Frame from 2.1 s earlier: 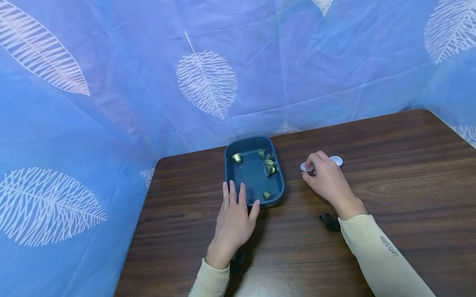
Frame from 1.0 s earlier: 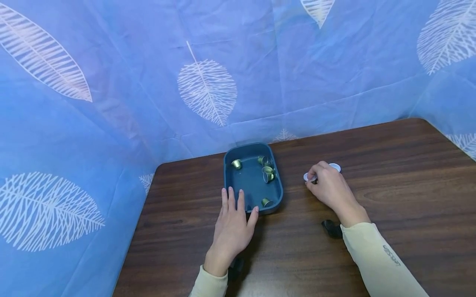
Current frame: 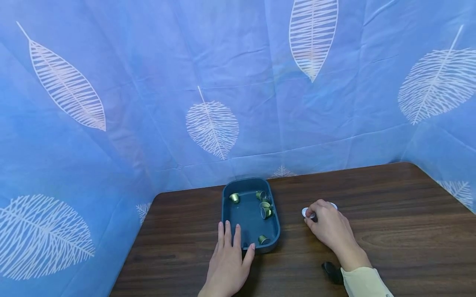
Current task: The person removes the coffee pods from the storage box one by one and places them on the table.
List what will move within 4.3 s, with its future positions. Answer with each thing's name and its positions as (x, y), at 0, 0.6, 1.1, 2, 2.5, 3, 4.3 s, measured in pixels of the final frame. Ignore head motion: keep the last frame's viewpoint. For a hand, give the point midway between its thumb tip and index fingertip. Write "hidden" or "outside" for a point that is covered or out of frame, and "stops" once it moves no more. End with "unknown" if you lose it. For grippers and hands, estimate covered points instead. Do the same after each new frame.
right hand: (311, 219) (309, 218) (319, 212) (275, 221) (263, 228) (262, 232) (266, 241)

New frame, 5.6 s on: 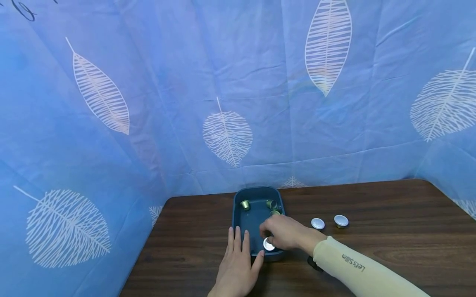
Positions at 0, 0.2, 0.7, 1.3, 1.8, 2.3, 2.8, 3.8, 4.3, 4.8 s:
green coffee pod with silver lid: (269, 244) (270, 244) (269, 244) (269, 244) (269, 243) (268, 233) (270, 224) (281, 220) (289, 212) (305, 206)
right hand: (269, 242) (270, 241) (271, 246) (271, 248) (271, 247) (270, 236) (273, 228) (284, 224) (291, 216) (308, 210)

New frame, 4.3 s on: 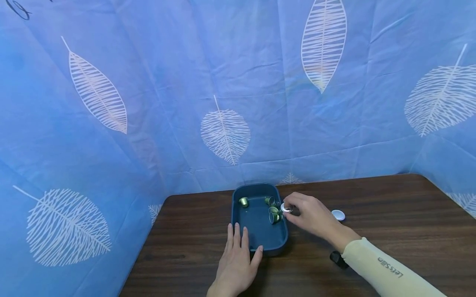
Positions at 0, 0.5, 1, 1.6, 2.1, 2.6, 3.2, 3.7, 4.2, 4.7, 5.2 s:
green coffee pod with silver lid: (286, 208) (302, 202) (318, 204) (338, 204) (352, 204) (356, 203) (359, 211) (362, 216) stops
right hand: (289, 212) (305, 206) (320, 207) (341, 206) (355, 206) (358, 204) (361, 213) (364, 219) (364, 218) (364, 218) (368, 217)

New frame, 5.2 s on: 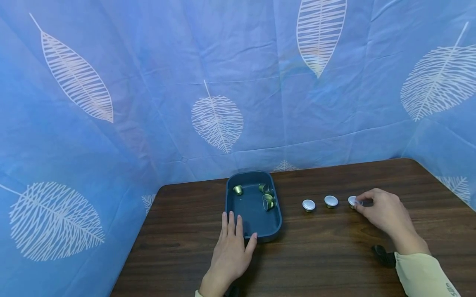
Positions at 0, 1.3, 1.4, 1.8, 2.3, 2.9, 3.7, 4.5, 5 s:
right hand: (360, 203) (339, 210) (339, 209) (336, 208) (336, 209) (315, 201) (272, 211) (266, 210) (267, 212)

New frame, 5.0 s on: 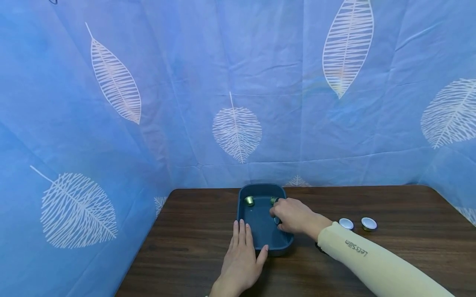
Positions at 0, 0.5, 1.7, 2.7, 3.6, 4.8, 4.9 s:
green coffee pod with silver lid: (278, 220) hidden hidden hidden hidden (273, 205) (275, 203)
right hand: (280, 223) (279, 224) (280, 222) (279, 221) (278, 222) (278, 210) (280, 209)

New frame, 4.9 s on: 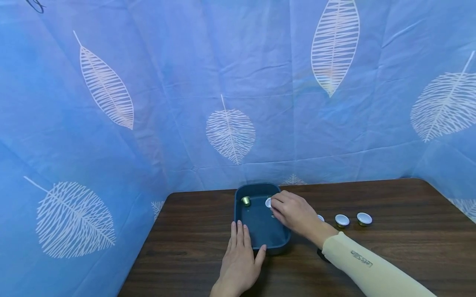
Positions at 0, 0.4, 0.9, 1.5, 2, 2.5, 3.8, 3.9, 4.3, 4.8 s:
green coffee pod with silver lid: (271, 203) (281, 200) (301, 203) (310, 210) (314, 219) (321, 230) (322, 236) stops
right hand: (275, 208) (287, 205) (307, 209) (316, 217) (321, 225) (328, 236) (333, 239) (334, 237) (333, 234) (331, 233)

